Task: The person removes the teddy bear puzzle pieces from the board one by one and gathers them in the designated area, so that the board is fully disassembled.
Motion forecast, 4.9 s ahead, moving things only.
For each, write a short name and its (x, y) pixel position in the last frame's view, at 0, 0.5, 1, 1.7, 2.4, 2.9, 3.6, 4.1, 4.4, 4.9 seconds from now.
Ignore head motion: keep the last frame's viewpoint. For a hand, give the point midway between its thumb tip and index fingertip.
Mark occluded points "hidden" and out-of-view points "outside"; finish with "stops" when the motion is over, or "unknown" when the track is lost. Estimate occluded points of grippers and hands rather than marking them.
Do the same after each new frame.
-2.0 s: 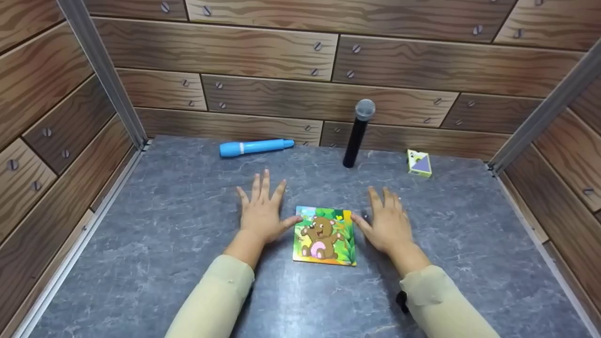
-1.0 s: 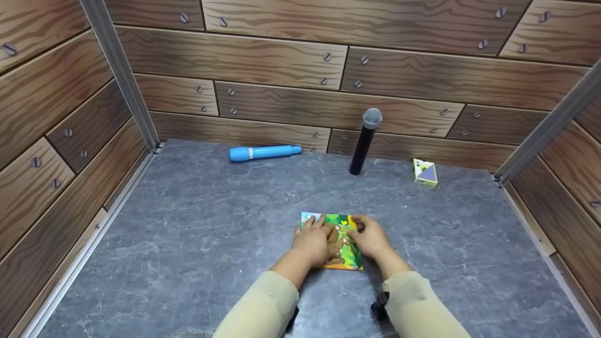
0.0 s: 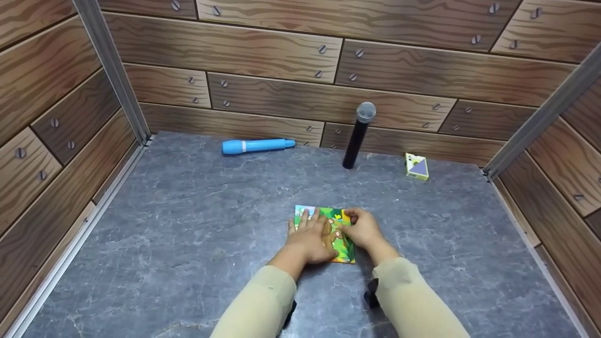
green and yellow corner puzzle piece: (339, 217) (340, 217) (339, 217) (340, 217) (340, 217) (358, 213) (367, 213) stops
right hand: (350, 223) (350, 226) (351, 224) (352, 224) (354, 223) (369, 215) (380, 215) (379, 217) (377, 216) (382, 210)

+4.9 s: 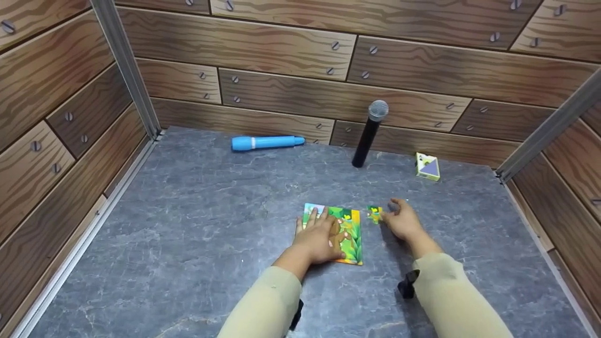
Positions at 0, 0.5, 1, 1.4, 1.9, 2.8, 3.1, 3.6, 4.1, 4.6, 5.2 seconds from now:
green and brown bear-head puzzle piece: (334, 213) (334, 213) (333, 214) (333, 215) (332, 213) (344, 206) (360, 201) (384, 199) (399, 209) (401, 214) (401, 216)
left hand: (349, 237) (348, 236) (341, 232) stops
right hand: (391, 210) (348, 218) (348, 222) (348, 224) (347, 221) (359, 211) (374, 205) (396, 204) (410, 214) (415, 219) (416, 220)

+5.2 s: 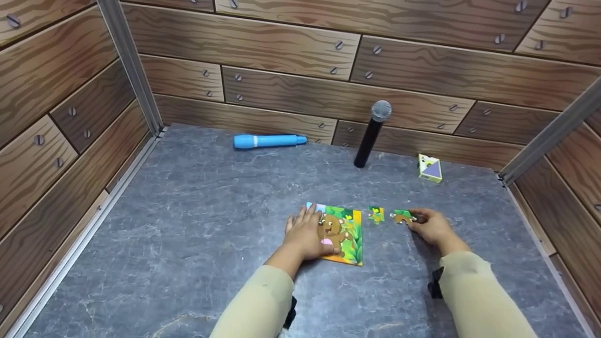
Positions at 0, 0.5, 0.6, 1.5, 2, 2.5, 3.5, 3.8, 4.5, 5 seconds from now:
blue and green corner puzzle piece: (320, 209) (320, 209) (320, 209) (320, 209) (320, 209) (318, 213) (322, 210) (328, 204) (360, 194) (403, 196)
left hand: (339, 232) (339, 232) (339, 232) (338, 230) (335, 227) (327, 222) stops
right hand: (417, 221) (419, 219) (420, 217) (341, 220) (332, 223) (331, 224) (339, 216) (344, 211) (376, 202) (418, 203)

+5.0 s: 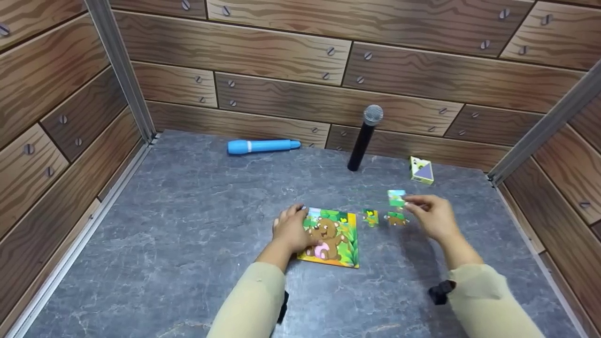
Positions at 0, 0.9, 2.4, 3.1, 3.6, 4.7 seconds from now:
blue and green corner puzzle piece: (396, 198) (428, 218) (422, 223) stops
left hand: (323, 226) (324, 226) (324, 226) (323, 226) (323, 226) (332, 239)
right hand: (411, 205) (441, 224) (436, 228) (427, 207) (376, 222) (355, 238)

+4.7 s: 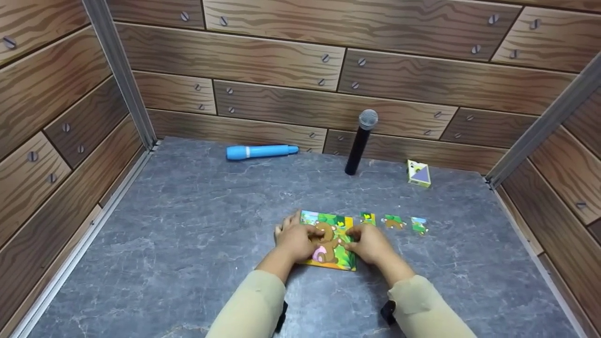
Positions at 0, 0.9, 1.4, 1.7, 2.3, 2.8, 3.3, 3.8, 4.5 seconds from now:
leafy bear-paw edge puzzle piece: (343, 239) (343, 239) (342, 238) (342, 237) (356, 226) (376, 214) (398, 207) (429, 203) (447, 219)
right hand: (353, 242) (354, 242) (354, 245) (357, 242) (369, 230) (390, 218) (410, 210) (441, 206) (460, 221)

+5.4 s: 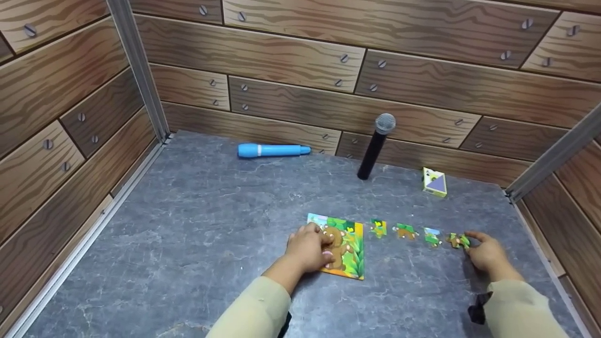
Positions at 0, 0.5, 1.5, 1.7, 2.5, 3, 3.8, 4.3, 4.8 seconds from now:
right hand: (470, 242) (470, 242) (390, 230) (375, 233) (347, 249) (347, 248) (348, 247) (351, 246) (354, 240)

